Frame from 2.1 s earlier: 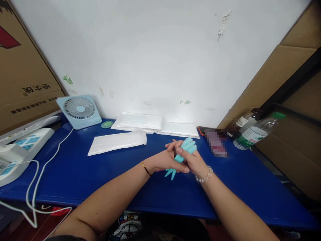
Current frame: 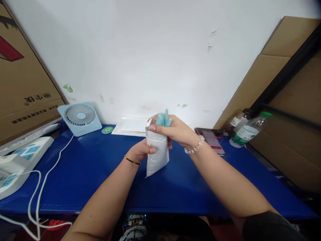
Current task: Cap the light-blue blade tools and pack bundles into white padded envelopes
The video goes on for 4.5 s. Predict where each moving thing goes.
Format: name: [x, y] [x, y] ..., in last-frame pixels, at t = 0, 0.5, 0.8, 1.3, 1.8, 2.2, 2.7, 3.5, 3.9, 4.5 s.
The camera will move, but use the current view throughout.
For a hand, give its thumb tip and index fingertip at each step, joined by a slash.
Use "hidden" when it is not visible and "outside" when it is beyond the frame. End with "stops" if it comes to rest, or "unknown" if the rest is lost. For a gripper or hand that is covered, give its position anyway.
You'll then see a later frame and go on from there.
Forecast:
white padded envelope: [157, 153] [164, 142] [163, 154] [180, 128] stops
white padded envelope: [133, 125] [133, 125] [133, 125] [133, 125] [133, 125] [148, 134] [153, 131] [119, 146] [121, 153] [121, 153]
left hand: [157, 152]/[170, 144] [164, 145]/[173, 139] [165, 144]/[171, 145] [152, 132]/[157, 134] [146, 132]/[147, 132] [147, 128]/[147, 127] [156, 129]/[150, 119] [137, 155]/[139, 136] [167, 155]/[166, 150] [163, 145]/[160, 144]
right hand: [151, 129]/[150, 128] [173, 112]/[172, 110] [184, 127]/[175, 115] [193, 123]/[192, 125] [158, 134]/[155, 127] [172, 148]/[164, 145] [167, 158]/[167, 141] [173, 158]/[169, 144] [182, 158]/[184, 157] [186, 148]/[186, 150]

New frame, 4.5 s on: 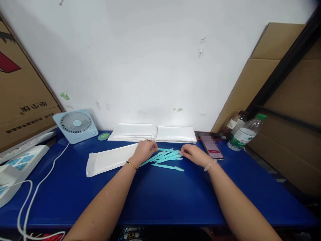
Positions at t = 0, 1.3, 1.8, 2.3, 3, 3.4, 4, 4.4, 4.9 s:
left hand: [158, 150]/[156, 150] [164, 155]/[161, 152] [165, 158]/[163, 159] [158, 146]/[157, 145] [159, 147]/[158, 147] [169, 158]/[166, 155] [159, 149]/[158, 148] [165, 158]/[163, 159] [166, 156]/[163, 154]
right hand: [182, 153]/[183, 154] [176, 150]/[173, 149] [175, 153]/[173, 151] [184, 147]/[183, 147] [183, 146]/[183, 147] [180, 156]/[180, 155] [182, 151]/[182, 152] [178, 160]/[179, 160] [182, 164]/[183, 161]

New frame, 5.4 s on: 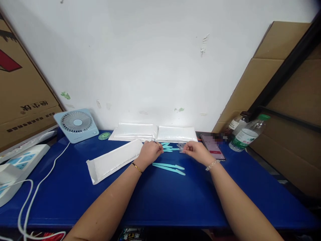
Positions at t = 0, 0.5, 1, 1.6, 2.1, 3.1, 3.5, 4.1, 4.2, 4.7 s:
light-blue blade tool: [170, 169] [170, 169] [170, 169] [170, 156] [165, 149] [167, 150] [168, 155] [170, 157] [170, 161] [168, 170]
left hand: [163, 151]/[162, 152] [167, 164]/[165, 164] [165, 155]/[163, 150] [165, 155]/[163, 157] [160, 150]/[160, 151] [161, 151]/[162, 151] [163, 156]/[164, 157] [165, 159]/[166, 159] [167, 163]/[167, 163] [159, 152]/[158, 151]
right hand: [183, 152]/[185, 152] [180, 169]/[181, 167] [184, 152]/[184, 153] [180, 157]/[182, 159] [179, 163]/[180, 163] [187, 156]/[185, 153] [184, 154]/[185, 155] [179, 159]/[179, 160] [179, 163]/[179, 164] [180, 152]/[179, 154]

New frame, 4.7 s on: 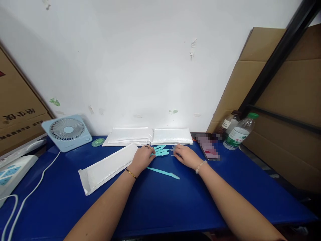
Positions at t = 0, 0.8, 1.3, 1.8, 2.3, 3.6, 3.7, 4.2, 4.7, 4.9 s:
light-blue blade tool: [160, 154] [162, 157] [163, 170] stops
light-blue blade tool: hidden hidden [161, 157] [161, 157] [161, 158] [165, 167] stops
light-blue blade tool: hidden hidden hidden hidden hidden [161, 157] [163, 158] [161, 158] [163, 159] [163, 164]
left hand: [154, 155]/[154, 155] [158, 156]/[158, 158] [156, 158]/[154, 158] [155, 155]/[155, 157] [155, 155]/[155, 157] [155, 158]/[154, 158] [156, 158]/[155, 159] [154, 158]/[153, 159] [157, 159]/[156, 161] [159, 160]/[157, 160]
right hand: [176, 155]/[175, 156] [174, 157]/[171, 159] [181, 155]/[183, 155] [181, 155]/[179, 155] [176, 152]/[173, 154] [173, 157]/[174, 160] [171, 158]/[172, 160] [175, 157]/[174, 160] [171, 159]/[172, 161] [175, 156]/[175, 158]

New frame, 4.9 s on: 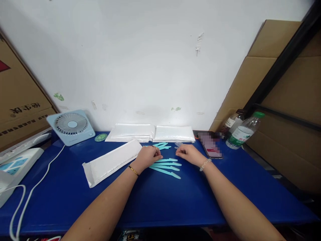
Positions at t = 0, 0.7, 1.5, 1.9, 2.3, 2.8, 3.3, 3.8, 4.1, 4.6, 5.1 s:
light-blue blade tool: hidden [164, 152] [165, 147] [167, 156] [163, 159] [163, 159] [163, 159] [163, 159] hidden hidden hidden
light-blue blade tool: hidden hidden hidden hidden hidden [161, 146] [161, 147] [165, 154] [166, 157] stops
light-blue blade tool: hidden hidden hidden hidden hidden hidden hidden hidden [160, 148] [164, 152] [165, 153]
left hand: [160, 157]/[158, 157] [156, 150]/[154, 154] [160, 147]/[157, 153] [165, 154]/[161, 160] [153, 149]/[153, 147] [153, 145]/[152, 147] [153, 145]/[152, 147] [157, 151]/[156, 154] [154, 150]/[156, 147] [159, 152]/[157, 151] [160, 153]/[158, 152]
right hand: [177, 153]/[176, 156] [178, 151]/[177, 153] [181, 146]/[179, 146] [175, 158]/[174, 157] [180, 147]/[179, 146] [176, 147]/[176, 149] [178, 149]/[178, 150] [177, 154]/[176, 156] [183, 148]/[182, 148] [176, 154]/[176, 153] [177, 155]/[176, 154]

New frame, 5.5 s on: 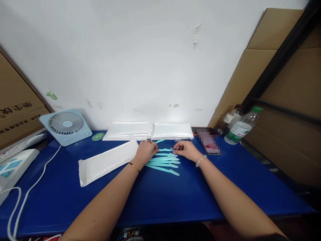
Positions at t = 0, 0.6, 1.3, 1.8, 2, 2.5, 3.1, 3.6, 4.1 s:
left hand: [158, 150]/[156, 150] [160, 151]/[158, 151] [155, 149]/[154, 150] [155, 146]/[154, 147] [156, 146]/[155, 148] [153, 146]/[154, 145] [156, 150]/[155, 151] [157, 149]/[156, 150] [163, 170]/[161, 144]
right hand: [174, 152]/[174, 150] [171, 150]/[169, 151] [181, 144]/[181, 145] [178, 139]/[178, 142] [177, 140]/[176, 142] [179, 140]/[178, 141] [177, 144]/[175, 144] [174, 148]/[171, 147] [173, 148]/[171, 143]

